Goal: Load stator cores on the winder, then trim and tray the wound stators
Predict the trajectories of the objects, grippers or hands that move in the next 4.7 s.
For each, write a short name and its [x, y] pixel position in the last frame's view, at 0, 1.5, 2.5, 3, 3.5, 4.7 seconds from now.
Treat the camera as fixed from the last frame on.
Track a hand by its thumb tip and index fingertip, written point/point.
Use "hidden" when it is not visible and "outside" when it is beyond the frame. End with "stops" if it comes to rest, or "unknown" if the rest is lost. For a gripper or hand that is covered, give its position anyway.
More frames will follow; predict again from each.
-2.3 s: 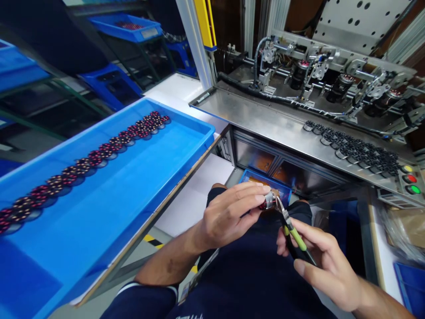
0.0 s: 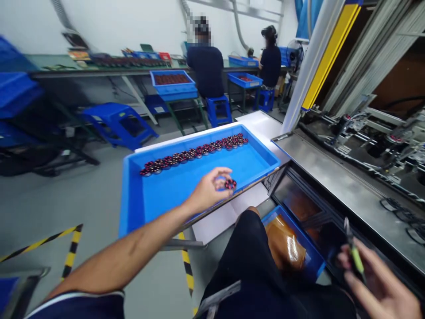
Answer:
green and black wire cutters: [355, 256] [321, 164] [321, 164] [321, 164] [321, 164] hidden
right hand: [347, 270]/[350, 240] [424, 286]/outside unknown

